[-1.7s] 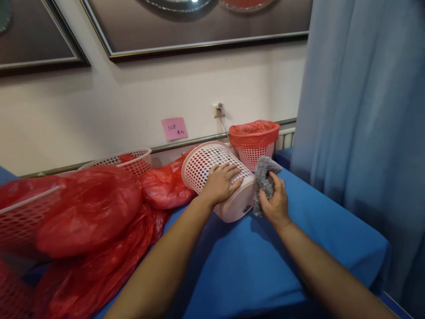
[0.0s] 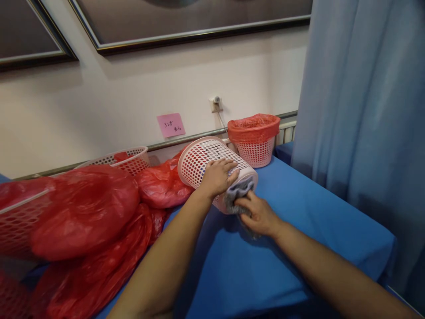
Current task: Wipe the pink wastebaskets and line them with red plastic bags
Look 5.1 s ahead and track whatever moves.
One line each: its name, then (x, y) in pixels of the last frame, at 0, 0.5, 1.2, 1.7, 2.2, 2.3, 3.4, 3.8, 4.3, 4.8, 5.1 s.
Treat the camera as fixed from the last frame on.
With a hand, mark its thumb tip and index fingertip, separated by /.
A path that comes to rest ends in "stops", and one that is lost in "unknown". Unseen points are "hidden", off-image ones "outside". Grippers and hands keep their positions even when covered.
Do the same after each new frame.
grey cleaning cloth: (238, 197) (244, 192) (243, 217) (253, 214) (262, 207) (255, 209) (261, 192) (258, 193) (259, 194) (261, 191) (243, 186)
right hand: (243, 213)/(234, 204) (244, 204)/(237, 190) (246, 220)/(242, 217) (249, 204)/(245, 200) (257, 201)/(258, 199) (251, 204)/(252, 203) (261, 185)/(264, 184) (259, 186)/(262, 183) (259, 187)/(260, 181) (262, 183)/(264, 174) (242, 198)/(235, 187)

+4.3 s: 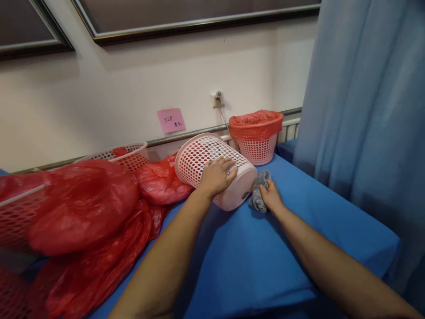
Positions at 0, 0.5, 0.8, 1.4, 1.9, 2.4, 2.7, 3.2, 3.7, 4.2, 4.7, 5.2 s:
grey cleaning cloth: (260, 192) (261, 189) (243, 184) (252, 185) (254, 186) (251, 197) (258, 198) (253, 223) (260, 199) (258, 190) (263, 178) (232, 204)
right hand: (260, 185)/(260, 178) (262, 180)/(265, 172) (242, 196)/(235, 185) (251, 187)/(249, 180) (252, 190)/(250, 183) (248, 201)/(246, 196) (255, 196)/(255, 191) (246, 216)/(244, 212) (256, 186)/(258, 187) (256, 188)/(257, 183) (262, 175)/(266, 170) (239, 223)/(228, 220)

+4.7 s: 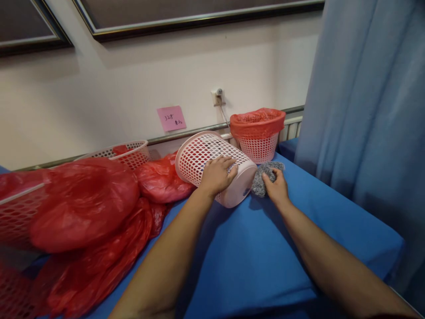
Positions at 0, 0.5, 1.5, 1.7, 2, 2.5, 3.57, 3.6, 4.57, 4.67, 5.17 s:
pink perforated wastebasket: (216, 168) (216, 167) (216, 168) (215, 168) (215, 169) (214, 169) (213, 171) (215, 172) (236, 176) (232, 175) (227, 175)
grey cleaning cloth: (264, 177) (233, 203) (243, 192) (247, 195) (261, 190) (259, 191) (280, 176) (282, 174) (232, 207) (219, 214) (219, 211)
left hand: (237, 167)/(237, 161) (236, 168)/(236, 162) (236, 168)/(236, 162) (235, 169)/(236, 162) (235, 169)/(235, 163) (215, 157)/(213, 144) (224, 212)/(229, 208) (224, 213)/(228, 210) (213, 207)/(219, 210) (210, 208)/(216, 210) (206, 205)/(209, 214)
right hand: (263, 174)/(267, 169) (240, 222)/(229, 219) (243, 207)/(232, 197) (248, 207)/(244, 209) (258, 193)/(254, 186) (259, 188)/(258, 182) (285, 174)/(285, 167) (285, 174)/(285, 167) (232, 212)/(226, 200) (224, 218)/(217, 202) (229, 219)/(219, 209)

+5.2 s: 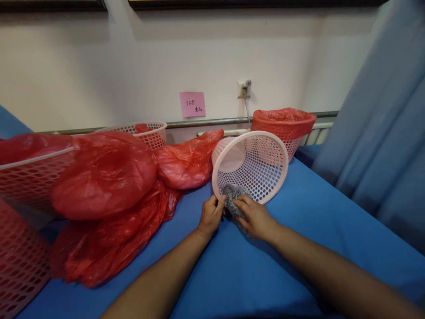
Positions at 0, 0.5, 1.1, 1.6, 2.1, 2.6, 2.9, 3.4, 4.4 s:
grey cleaning cloth: (234, 203) (240, 205) (239, 203) (246, 201) (242, 205) (241, 196) (246, 195) (260, 186) (259, 185)
left hand: (225, 195)/(225, 205) (234, 201)/(233, 205) (225, 194)/(224, 206) (217, 188)/(215, 203) (233, 203)/(232, 206) (226, 198)/(223, 205) (224, 196)/(222, 204) (229, 199)/(226, 204) (232, 203)/(231, 207)
right hand: (244, 213)/(235, 201) (242, 210)/(234, 197) (246, 208)/(237, 200) (252, 205)/(245, 201) (247, 209)/(239, 201) (251, 206)/(242, 201) (256, 206)/(247, 200) (265, 195)/(258, 193) (267, 195)/(259, 192)

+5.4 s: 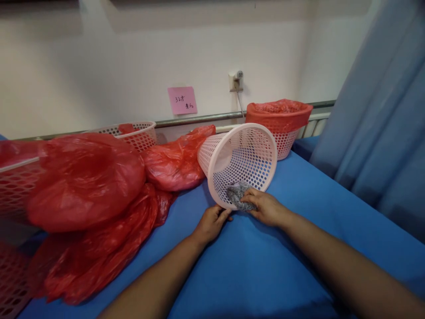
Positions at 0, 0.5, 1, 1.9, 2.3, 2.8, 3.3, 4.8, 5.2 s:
grey cleaning cloth: (240, 197) (237, 200) (240, 197) (243, 193) (239, 202) (250, 189) (253, 186) (236, 206) (250, 198)
left hand: (233, 209)/(233, 213) (225, 202)/(225, 212) (228, 206)/(228, 210) (229, 207)/(228, 212) (217, 199)/(215, 208) (224, 203)/(224, 205) (218, 199)/(218, 205) (213, 195)/(213, 203) (229, 208)/(229, 209)

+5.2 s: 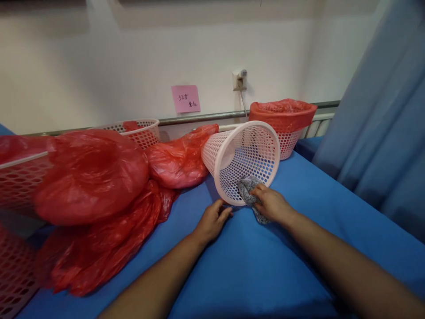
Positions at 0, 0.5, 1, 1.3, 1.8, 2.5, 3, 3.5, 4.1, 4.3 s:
grey cleaning cloth: (252, 197) (257, 191) (254, 192) (247, 194) (256, 191) (247, 195) (258, 191) (258, 187) (256, 191) (248, 191)
left hand: (231, 206)/(231, 207) (215, 192)/(214, 198) (210, 189)/(212, 200) (235, 208)/(234, 209) (217, 194)/(216, 200) (233, 205)/(232, 205) (221, 195)/(220, 201) stops
right hand: (256, 204)/(247, 198) (261, 199)/(253, 194) (259, 200)/(251, 195) (251, 208)/(243, 200) (258, 202)/(250, 194) (251, 206)/(244, 197) (259, 201)/(252, 194) (263, 196)/(256, 191) (260, 199)/(253, 192) (255, 205)/(247, 197)

